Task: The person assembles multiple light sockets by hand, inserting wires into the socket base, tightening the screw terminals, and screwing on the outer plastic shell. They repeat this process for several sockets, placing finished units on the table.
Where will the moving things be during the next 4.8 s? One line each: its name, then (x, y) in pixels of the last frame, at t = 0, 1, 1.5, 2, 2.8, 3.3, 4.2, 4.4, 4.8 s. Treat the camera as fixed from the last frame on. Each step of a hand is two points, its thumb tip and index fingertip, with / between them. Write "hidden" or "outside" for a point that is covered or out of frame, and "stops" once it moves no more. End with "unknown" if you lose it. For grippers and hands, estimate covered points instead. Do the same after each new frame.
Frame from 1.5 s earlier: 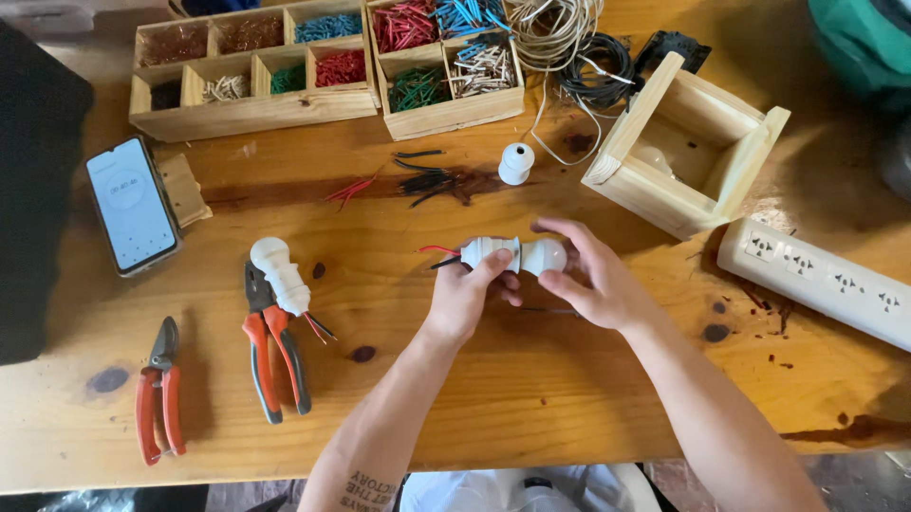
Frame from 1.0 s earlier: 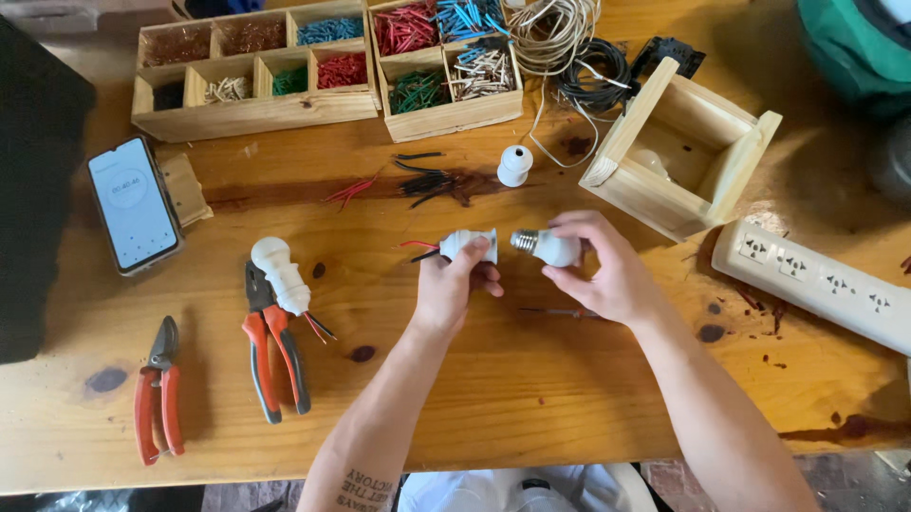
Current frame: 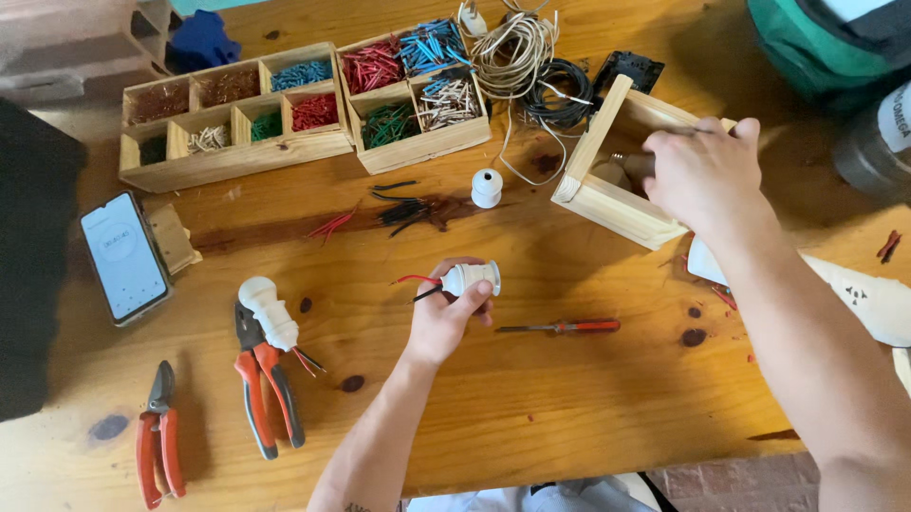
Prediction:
white socket outer shell: (487, 277) (509, 280) (509, 277) (502, 274) (505, 278) (511, 279) (511, 280) (535, 261) (531, 261)
white socket base cap: (454, 280) (476, 280) (476, 275) (470, 271) (472, 272) (476, 272) (473, 277) (445, 263) (470, 269)
black and metal socket core: hidden hidden hidden hidden hidden hidden hidden (476, 261) (500, 265)
short black wire: (427, 293) (444, 293) (448, 283) (441, 281) (441, 279) (447, 282) (444, 287) (416, 271) (443, 286)
short red wire: (416, 277) (436, 276) (440, 271) (433, 270) (433, 267) (441, 272) (437, 275) (408, 266) (435, 273)
left hand: (487, 282)/(481, 269) (504, 293)/(496, 266) (502, 286)/(493, 269) (495, 279)/(489, 264) (496, 272)/(500, 301) (498, 277)/(490, 260) (501, 278)/(493, 268) (462, 257)/(464, 266) (493, 285)/(474, 245)
right hand: (646, 182)/(649, 157) (522, 280)/(515, 265) (509, 292)/(509, 256) (506, 285)/(506, 238) (499, 309)/(505, 253) (506, 293)/(510, 264) (507, 296)/(513, 270) (526, 276)/(536, 266) (529, 283)/(527, 246)

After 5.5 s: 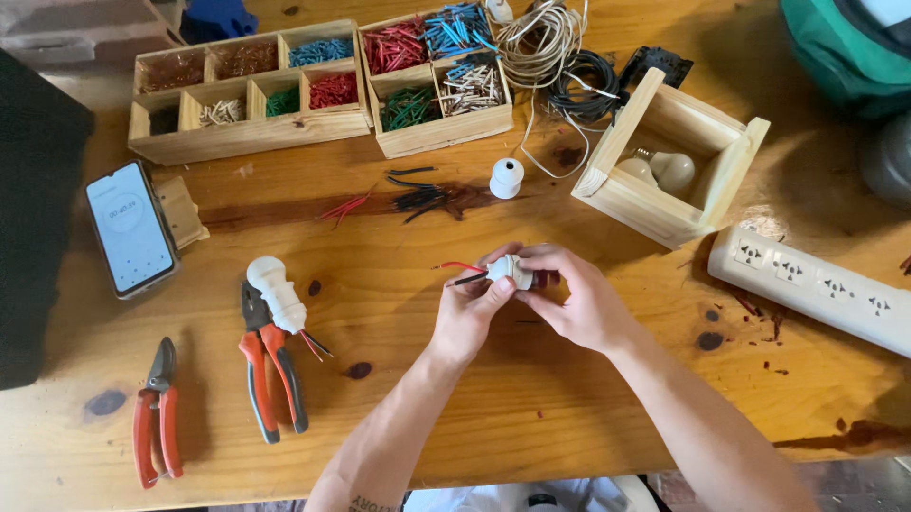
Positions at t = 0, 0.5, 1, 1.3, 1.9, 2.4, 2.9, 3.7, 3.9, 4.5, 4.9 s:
white socket outer shell: (542, 257) (537, 257) (524, 279) (527, 280) (535, 263) (542, 262) (534, 263) hidden hidden (537, 259) (537, 259)
white socket base cap: (500, 270) (491, 264) (503, 272) (504, 276) (481, 261) (478, 256) (486, 262) (451, 250) (456, 251) (461, 272) (461, 272)
black and metal socket core: hidden hidden hidden hidden (506, 263) (503, 260) (510, 265) (534, 267) (538, 269) (525, 292) (504, 332)
short black wire: (470, 279) (461, 272) (469, 278) (471, 282) (446, 264) (447, 260) (455, 264) (501, 262) hidden hidden hidden
short red wire: (461, 265) (452, 257) (462, 261) (465, 265) (443, 250) (439, 246) (449, 250) (492, 250) (511, 255) (504, 291) (506, 318)
red-handled screwdriver: (532, 321) (532, 321) (532, 321) (532, 321) (532, 321) (532, 321) (532, 321) (532, 321) (532, 321) (547, 366) (555, 389)
left hand: (526, 282)/(522, 247) (492, 263)/(496, 235) (497, 270)/(511, 243) (497, 275)/(514, 245) (467, 260)/(490, 235) (471, 253)/(480, 234) (482, 259)/(489, 235) (447, 248)/(452, 220) (463, 254)/(451, 228) (516, 305)/(514, 286) (506, 336)/(497, 331)
right hand: (520, 296)/(520, 259) (541, 283)/(533, 273) (521, 295)/(527, 260) (532, 276)/(517, 264) (535, 282)/(546, 254) (552, 277)/(547, 249) (535, 279)/(534, 253) (530, 283)/(527, 253) (530, 282)/(531, 254) (514, 307)/(521, 276) (576, 335)/(574, 306)

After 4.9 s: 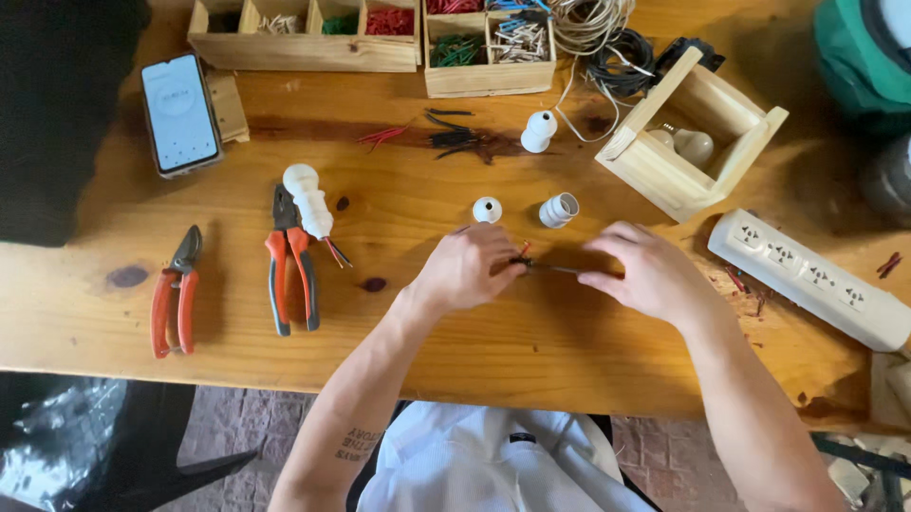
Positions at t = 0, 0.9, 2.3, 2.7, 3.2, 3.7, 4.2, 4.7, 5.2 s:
short black wire: hidden (505, 277) (506, 273) (508, 274) (506, 273) (505, 270) (506, 270) (607, 206) (560, 226)
short red wire: (524, 249) (531, 265) stops
red-handled screwdriver: (578, 272) (584, 243) (569, 244) (564, 249) (549, 250) (544, 252) (543, 256) (649, 208) (633, 192)
left hand: (521, 264)/(513, 260) (523, 277)/(524, 266) (525, 277)/(525, 269) (526, 277)/(526, 268) (524, 277)/(524, 268) (525, 275)/(523, 267) (517, 280)/(522, 268) (532, 285)/(533, 257) (536, 219)/(538, 215)
right hand: (583, 277)/(585, 251) (599, 288)/(597, 269) (590, 282)/(583, 281) (570, 295)/(568, 274) (572, 279)/(568, 276) (569, 268)/(569, 276) (525, 273)/(536, 265) (587, 219)/(589, 208) (559, 234)/(560, 223)

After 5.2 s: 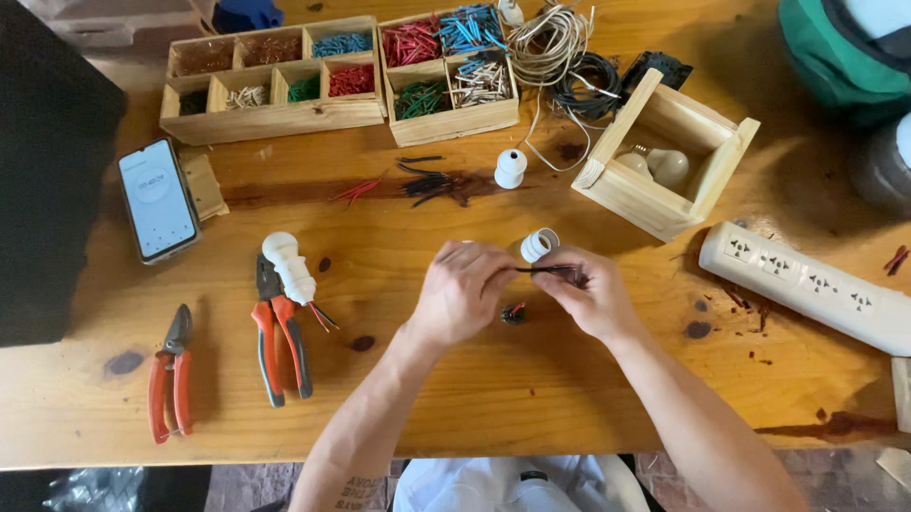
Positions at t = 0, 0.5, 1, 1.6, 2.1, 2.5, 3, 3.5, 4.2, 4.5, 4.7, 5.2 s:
black and metal socket core: (512, 313) (512, 313) (512, 310) (503, 288) (498, 288) (501, 291) (504, 290) (505, 289) (506, 290) (505, 290) (506, 288) (512, 295)
short black wire: (538, 269) (422, 203) (435, 209) stops
short red wire: (518, 307) (518, 307) (509, 306) (502, 294) (504, 294) (504, 294) (501, 291) (498, 293) (496, 291) (500, 293) (485, 293) (489, 303)
red-handled screwdriver: (574, 276) (588, 273) (590, 251) (583, 269) (566, 287) (554, 289) (546, 289) (544, 288) (538, 289) (565, 273) (590, 265) (610, 291)
left hand: (511, 268)/(512, 264) (418, 217)/(414, 208) (512, 330)/(531, 297) (506, 297)/(505, 284) (506, 297)/(504, 285) (507, 298)/(505, 286) (508, 299)/(507, 287) (508, 297)/(507, 286) (508, 297)/(506, 286) (505, 301)/(505, 282) (502, 299)/(506, 281) (511, 303)/(512, 295)
right hand: (539, 277)/(539, 265) (556, 270)/(555, 264) (583, 268)/(562, 238) (579, 275)/(572, 262) (567, 296)/(556, 283) (561, 291)/(553, 286) (556, 287)/(557, 291) (554, 291)/(558, 298) (548, 291)/(556, 296) (563, 282)/(558, 277) (576, 273)/(573, 273) (610, 316)/(606, 273)

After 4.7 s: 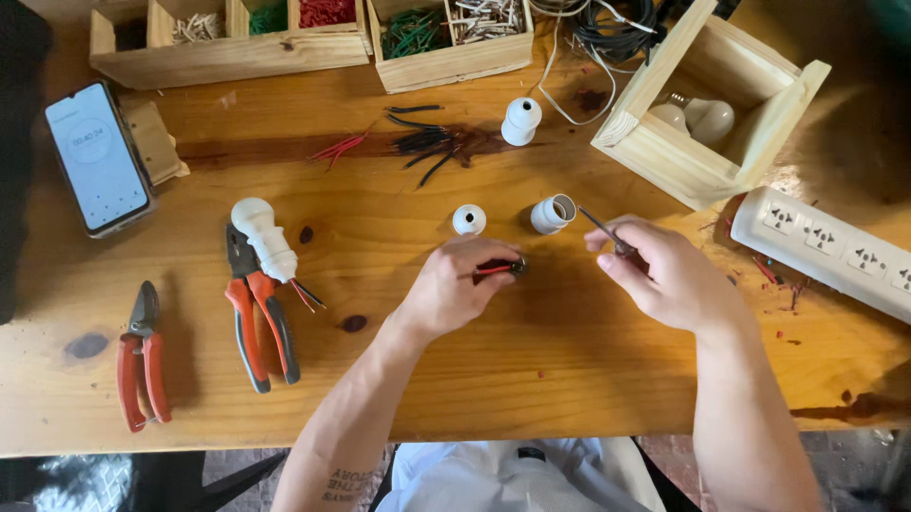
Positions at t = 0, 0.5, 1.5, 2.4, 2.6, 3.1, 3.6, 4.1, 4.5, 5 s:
black and metal socket core: (517, 265) (524, 273) (529, 283) stops
short red wire: (492, 270) (499, 282) (519, 288) (518, 283) (519, 285) (520, 284) (522, 280) (522, 282) (521, 285) (512, 283)
red-handled screwdriver: (618, 242) (642, 268) (594, 288) (577, 286) (580, 293) (557, 298) (551, 306) (546, 305) (546, 299) (611, 307)
left hand: (512, 277)/(517, 257) (523, 283)/(524, 273) (524, 290)/(530, 280) (524, 290)/(525, 279) (524, 291)/(526, 277) (525, 293)/(527, 279) (525, 291)/(526, 279) (525, 290)/(525, 278) (526, 292)/(523, 278) (521, 292)/(511, 285)
right hand: (602, 251)/(597, 250) (635, 297)/(634, 248) (600, 286)/(603, 323) (597, 303)/(589, 286) (592, 305)/(587, 283) (581, 302)/(580, 295) (579, 297)/(578, 297) (574, 289)/(569, 289) (578, 284)/(577, 285) (515, 289)/(511, 271)

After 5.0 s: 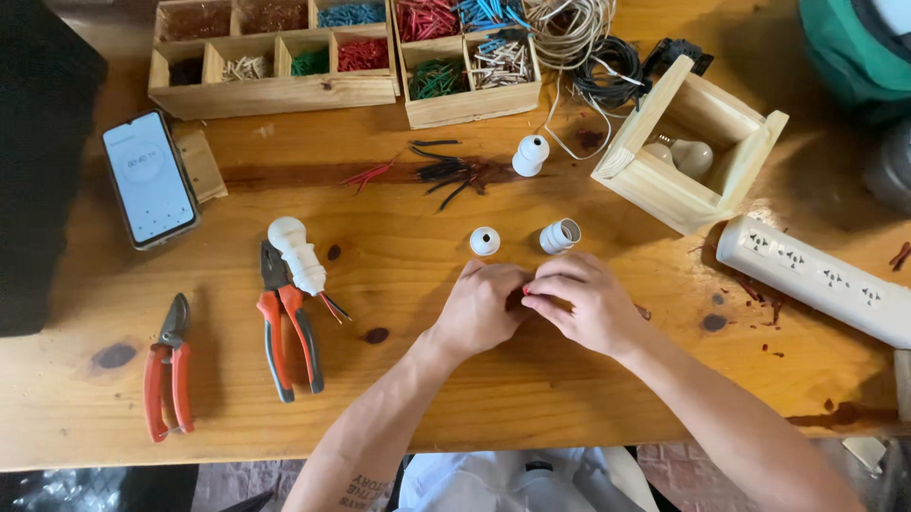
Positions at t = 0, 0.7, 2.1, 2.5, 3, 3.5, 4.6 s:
white socket base cap: (484, 240) (484, 240) (484, 240) (484, 240) (489, 231) (511, 221) (530, 249)
black and metal socket core: (538, 295) (538, 295) (538, 295) (538, 295) (541, 292) (577, 245) (562, 251)
short red wire: (527, 290) (567, 241) (411, 194) (372, 177) (370, 186) stops
left hand: (529, 306)/(520, 298) (550, 262)/(543, 241) (412, 208)/(414, 205) (359, 205)/(347, 187) (509, 262)/(507, 247) (520, 240)/(512, 208) (537, 266)/(530, 235)
right hand: (528, 299)/(524, 282) (562, 244)/(571, 235) (586, 228)/(588, 208) (600, 220)/(591, 214) (542, 307)/(540, 281) (572, 266)/(559, 241) (564, 259)/(562, 231)

